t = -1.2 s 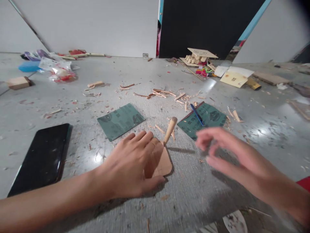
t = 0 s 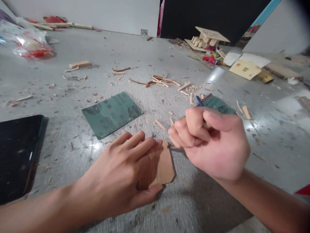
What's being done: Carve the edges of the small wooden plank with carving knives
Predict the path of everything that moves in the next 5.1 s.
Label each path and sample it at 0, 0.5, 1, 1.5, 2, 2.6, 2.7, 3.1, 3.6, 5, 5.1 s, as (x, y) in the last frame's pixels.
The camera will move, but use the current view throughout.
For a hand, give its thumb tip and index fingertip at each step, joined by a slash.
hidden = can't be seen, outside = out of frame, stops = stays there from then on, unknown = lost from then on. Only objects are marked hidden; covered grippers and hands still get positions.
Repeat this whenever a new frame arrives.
small wooden plank: (157, 166) (156, 165) (157, 165) (157, 165) (157, 165) (156, 166) (157, 167) (156, 167) (156, 167) (154, 173) (154, 173)
wooden-handled carving knife: (190, 134) (200, 142) (196, 134) (191, 134) (191, 134) (186, 132) (186, 133) (179, 141) (180, 141) (183, 149) (184, 149)
left hand: (162, 184)/(163, 155) (161, 183)/(161, 157) (161, 186)/(160, 161) (163, 186)/(159, 161) (164, 186)/(160, 159) (163, 187)/(158, 161) (163, 187)/(159, 158) (163, 188)/(159, 159) (167, 194)/(158, 160) (151, 137)/(155, 146) (151, 137)/(156, 146)
right hand: (206, 108)/(214, 138) (237, 114)/(256, 150) (215, 106)/(226, 138) (208, 108)/(217, 136) (206, 99)/(214, 133) (188, 108)/(202, 113) (182, 108)/(205, 116) (157, 110)/(212, 135) (183, 90)/(164, 136) (185, 112)/(142, 106) (185, 112)/(142, 107)

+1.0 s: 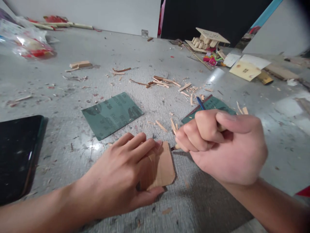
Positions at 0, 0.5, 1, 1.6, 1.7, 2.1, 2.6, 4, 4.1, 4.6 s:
small wooden plank: (158, 167) (158, 167) (158, 167) (157, 168) (157, 168) (157, 168) (157, 169) (156, 176) (156, 176) (158, 169)
wooden-handled carving knife: (199, 137) (193, 136) (193, 137) (188, 134) (188, 136) (182, 144) (183, 143) (186, 152) stops
left hand: (162, 188)/(161, 163) (164, 188)/(160, 163) (165, 188)/(161, 161) (164, 189)/(159, 162) (164, 189)/(160, 159) (164, 190)/(160, 160) (168, 196)/(159, 162) (152, 139)/(157, 148) (153, 139)/(158, 148) (171, 193)/(161, 153)
right hand: (219, 109)/(228, 141) (212, 111)/(219, 139) (210, 102)/(216, 135) (190, 111)/(205, 116) (185, 110)/(209, 119) (161, 114)/(216, 139) (187, 92)/(167, 139) (189, 115)/(146, 109) (190, 116)/(146, 110) unknown

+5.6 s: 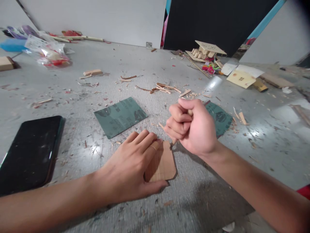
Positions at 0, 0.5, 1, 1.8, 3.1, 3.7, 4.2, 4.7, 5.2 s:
small wooden plank: (160, 162) (161, 162) (161, 163) (160, 162) (161, 160) (161, 158) (163, 155) (157, 161) (163, 169)
wooden-handled carving knife: (182, 127) (175, 126) (174, 126) hidden (193, 140) (198, 145) (192, 147) (198, 148) hidden
left hand: (169, 184)/(162, 151) (168, 181)/(162, 151) (166, 182)/(161, 150) (168, 180)/(158, 155) (166, 179)/(161, 137) (159, 168)/(164, 143) (157, 164)/(165, 143) (163, 165)/(163, 154) (165, 175)/(163, 172)
right hand: (176, 96)/(190, 120) (164, 101)/(182, 123) (162, 100)/(180, 121) (173, 115)/(187, 142) (174, 138)/(170, 141) (178, 147)/(175, 147) (178, 147)/(176, 148) (178, 152)/(184, 156) unknown

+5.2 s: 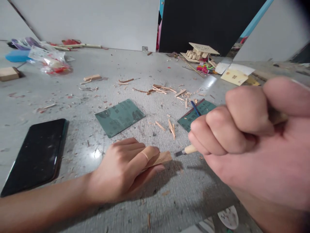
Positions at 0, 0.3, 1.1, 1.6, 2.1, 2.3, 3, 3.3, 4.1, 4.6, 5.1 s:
wooden-handled carving knife: (223, 136) (211, 139) (210, 142) hidden hidden hidden (206, 146) (210, 155) (177, 140) (175, 137) (174, 137)
left hand: (160, 165)/(158, 163) (158, 165)/(155, 165) (158, 165)/(159, 160) (158, 165)/(161, 159) (159, 165)/(161, 158) (159, 164)/(161, 158) (159, 164)/(160, 161) (158, 164)/(154, 166) (163, 180)/(152, 158) (163, 180)/(153, 155) (164, 181)/(153, 156)

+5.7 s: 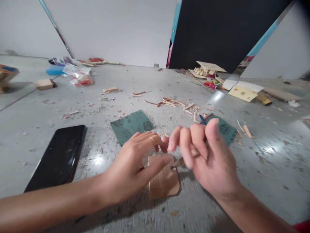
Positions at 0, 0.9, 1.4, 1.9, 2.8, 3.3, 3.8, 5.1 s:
wooden-handled carving knife: (186, 159) hidden hidden hidden hidden hidden (193, 153) (189, 155)
left hand: (169, 156)/(171, 154) (159, 159)/(165, 176) (160, 159)/(164, 176) (159, 158)/(162, 175) (160, 162)/(162, 177) (176, 199)/(165, 170) (172, 196)/(163, 171) (169, 195)/(158, 176)

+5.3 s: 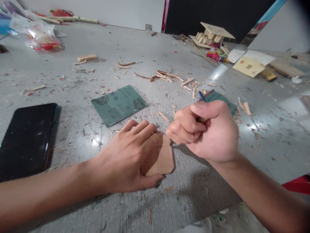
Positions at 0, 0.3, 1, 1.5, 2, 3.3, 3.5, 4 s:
small wooden plank: (158, 155) (158, 155) (157, 157) (157, 157) (158, 157) (166, 134) (180, 139) (178, 143)
wooden-handled carving knife: (186, 130) (182, 124) (178, 138) (177, 134) (177, 125) (199, 133) (212, 128) (207, 129)
left hand: (163, 173)/(150, 156) (163, 174)/(154, 151) (163, 173)/(156, 151) (163, 172)/(152, 153) (162, 174)/(154, 151) (163, 130)/(148, 115) (166, 132)/(159, 123) (164, 141)/(158, 127)
right hand: (193, 100)/(207, 127) (175, 92)/(195, 115) (168, 115)/(196, 139) (162, 111)/(191, 133) (165, 102)/(189, 121) (176, 135)/(170, 130) (188, 130)/(177, 122) (184, 131)/(175, 128)

